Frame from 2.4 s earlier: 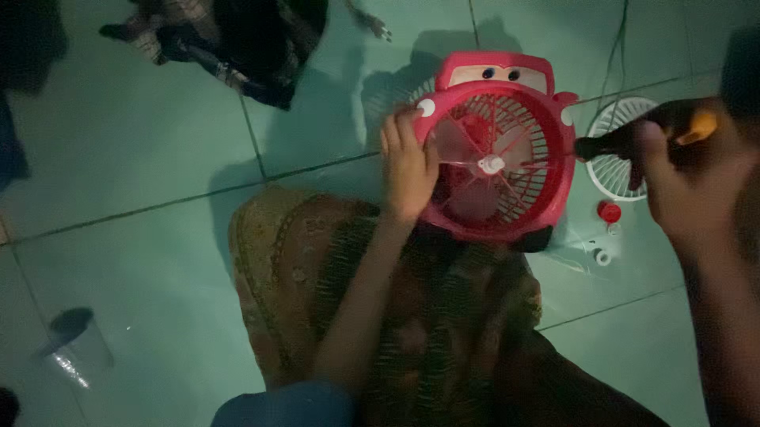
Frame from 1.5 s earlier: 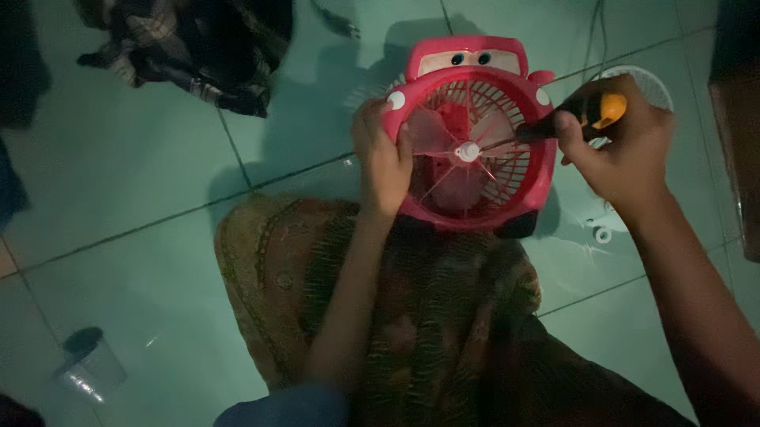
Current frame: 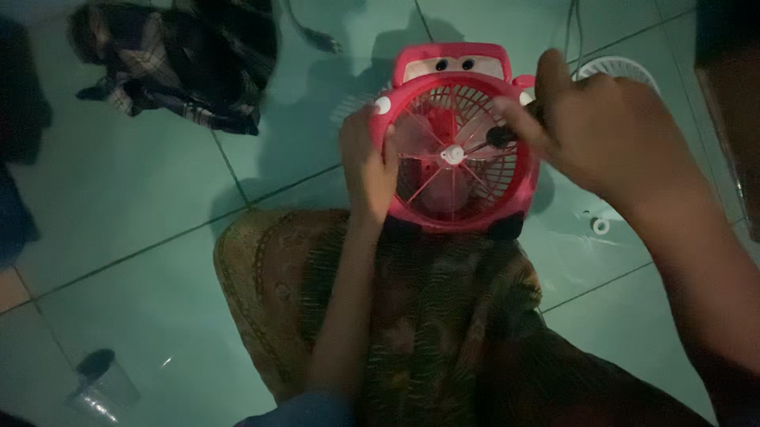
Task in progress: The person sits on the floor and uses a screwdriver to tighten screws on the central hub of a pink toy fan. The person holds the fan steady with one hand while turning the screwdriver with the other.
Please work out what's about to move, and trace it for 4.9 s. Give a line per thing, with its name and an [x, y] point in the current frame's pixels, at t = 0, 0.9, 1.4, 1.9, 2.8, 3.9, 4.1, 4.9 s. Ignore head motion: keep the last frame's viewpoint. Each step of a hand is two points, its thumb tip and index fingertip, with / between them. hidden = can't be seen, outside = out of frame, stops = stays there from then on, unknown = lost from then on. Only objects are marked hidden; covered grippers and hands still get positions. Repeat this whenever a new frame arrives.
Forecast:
black and orange screwdriver: [520, 127] [509, 127] [515, 142] [509, 135] [518, 119] [507, 141] [505, 137] [505, 129]
left hand: [391, 127]/[375, 106] [388, 130]/[381, 104] [394, 143]/[370, 104] stops
right hand: [516, 117]/[555, 94] [494, 128]/[532, 93] [518, 169]/[496, 135] [503, 146]/[507, 96] [497, 135]/[534, 78] [488, 159]/[503, 91] [497, 156]/[534, 99] [481, 156]/[505, 72]

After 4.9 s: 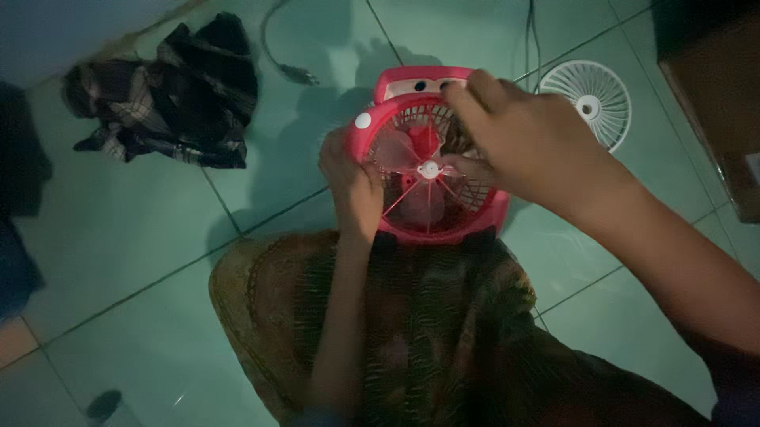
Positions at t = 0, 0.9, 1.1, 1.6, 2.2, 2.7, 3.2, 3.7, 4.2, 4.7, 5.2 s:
black and orange screwdriver: [458, 141] [477, 156] [476, 155] [457, 159] [469, 151] [470, 151] [464, 144] [462, 147] [459, 151] [453, 162] [464, 165]
right hand: [440, 167]/[451, 90] [469, 186]/[487, 147] [477, 176]/[494, 147] [456, 177]/[455, 145] [476, 174]/[471, 111] [465, 183]/[480, 115] [454, 166]/[468, 103] [449, 176]/[444, 119] [454, 155]/[462, 110] [436, 168]/[440, 141] [446, 163]/[455, 112]

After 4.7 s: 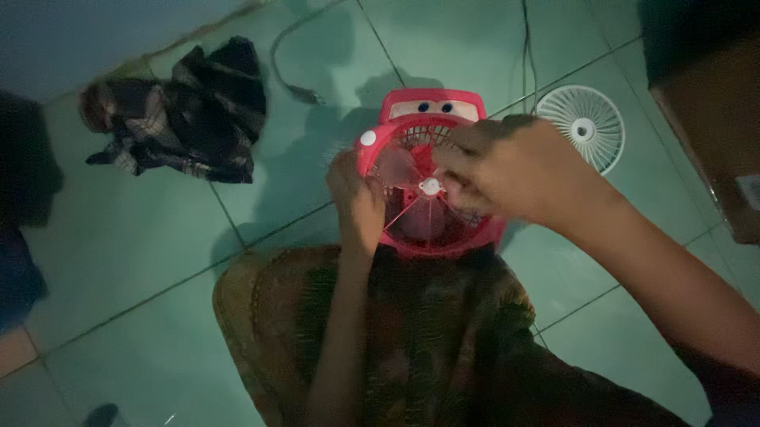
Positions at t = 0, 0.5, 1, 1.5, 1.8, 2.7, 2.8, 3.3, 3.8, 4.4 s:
black and orange screwdriver: [455, 176] [465, 179] [471, 169] [471, 155] [462, 167] [472, 165] [468, 175] [467, 170] [474, 165] [462, 173]
right hand: [438, 181]/[442, 156] [447, 177]/[457, 130] [451, 170]/[462, 126] [450, 173]/[468, 112] [457, 166]/[469, 124] [465, 182]/[487, 144] [453, 187]/[458, 145] [446, 187]/[456, 136] [456, 184]/[468, 129] [444, 181]/[449, 140]

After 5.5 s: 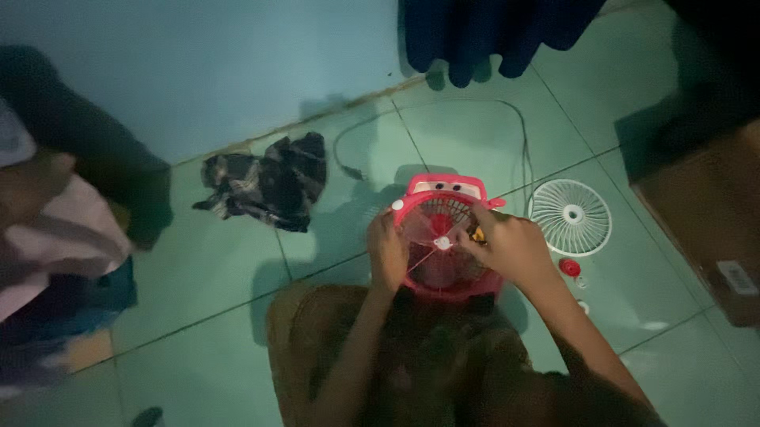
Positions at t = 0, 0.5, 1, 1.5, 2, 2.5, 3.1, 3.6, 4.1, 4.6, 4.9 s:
black and orange screwdriver: [475, 235] [474, 235] [473, 232] [478, 235] [482, 223] [482, 226] [486, 220] [490, 216] [479, 221] [459, 234] [464, 221]
left hand: [401, 231]/[392, 210] [406, 248]/[390, 214] [401, 251]/[403, 219] [403, 260]/[426, 233] [411, 270]/[420, 233] [396, 251]/[405, 219] [359, 314]/[365, 314] [352, 331]/[348, 326] [349, 302]/[349, 290] [352, 256]/[367, 237] [415, 265]/[432, 228]
right hand: [460, 234]/[474, 208] [468, 236]/[484, 219] [464, 242]/[479, 216] [468, 250]/[477, 219] [473, 235]/[480, 212] [475, 237]/[483, 211] [484, 231]/[492, 204] [486, 226]/[494, 203] [474, 229]/[485, 205] [456, 249]/[485, 233] [460, 235]/[471, 211]

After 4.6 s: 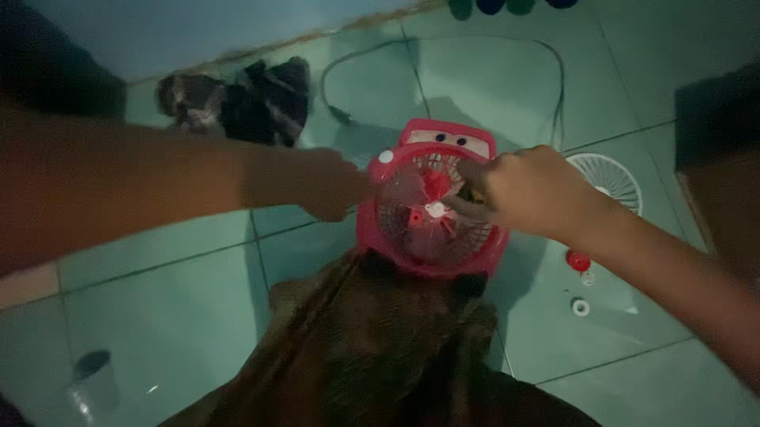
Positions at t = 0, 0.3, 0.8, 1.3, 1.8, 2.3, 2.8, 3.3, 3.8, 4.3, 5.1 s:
black and orange screwdriver: [468, 195] [477, 179] [474, 181] [474, 174] [486, 179] [489, 183] [489, 185] [489, 185] [481, 192] [483, 191] [473, 187]
left hand: [338, 210]/[358, 189] [412, 226]/[436, 185] [441, 232]/[443, 187] [439, 227]/[447, 180] [429, 220]/[444, 181] [355, 171]/[343, 169] [330, 279]/[329, 271] [335, 275]/[333, 256] [410, 235]/[423, 185] [441, 234]/[445, 186] [440, 211]/[446, 190]
right hand: [463, 213]/[501, 196] [469, 197]/[488, 167] [465, 197]/[482, 157] [464, 189]/[483, 150] [481, 206]/[485, 163] [482, 187]/[494, 168] [480, 189]/[497, 166] [482, 192]/[492, 163] [473, 210]/[499, 167] [479, 209]/[519, 184] [465, 202]/[475, 170]

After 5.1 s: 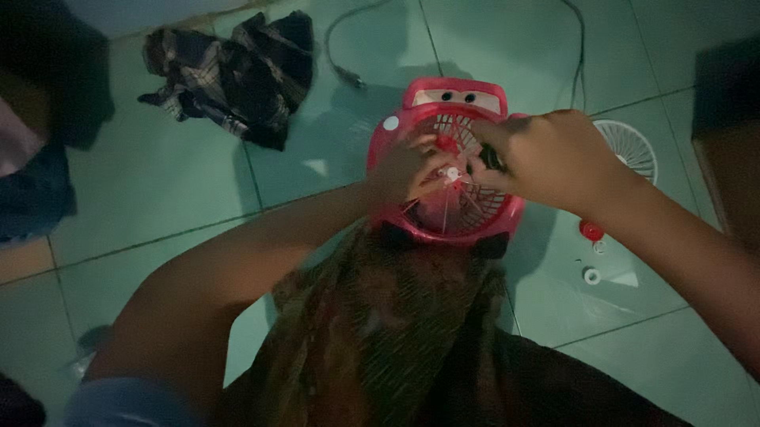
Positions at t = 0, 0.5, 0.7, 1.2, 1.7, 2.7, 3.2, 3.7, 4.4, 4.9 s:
black and orange screwdriver: [487, 158] [474, 146] [482, 146] [493, 145] [476, 136] [514, 149] [505, 153] [493, 163] stops
left hand: [448, 184]/[455, 163] [452, 179]/[448, 167] [449, 184]/[447, 171] [455, 182]/[461, 162] [450, 192]/[456, 170] [447, 187]/[451, 164] [447, 186]/[450, 166] [445, 190]/[453, 171] [445, 189]/[444, 173] [445, 189]/[444, 174]
right hand: [479, 173]/[490, 139] [463, 148]/[464, 120] [473, 172]/[479, 117] [497, 177]/[485, 121] [460, 148]/[483, 121] [510, 176]/[520, 123] [498, 172]/[507, 121] [478, 188]/[479, 132] [491, 160]/[499, 119] [485, 168]/[532, 161]

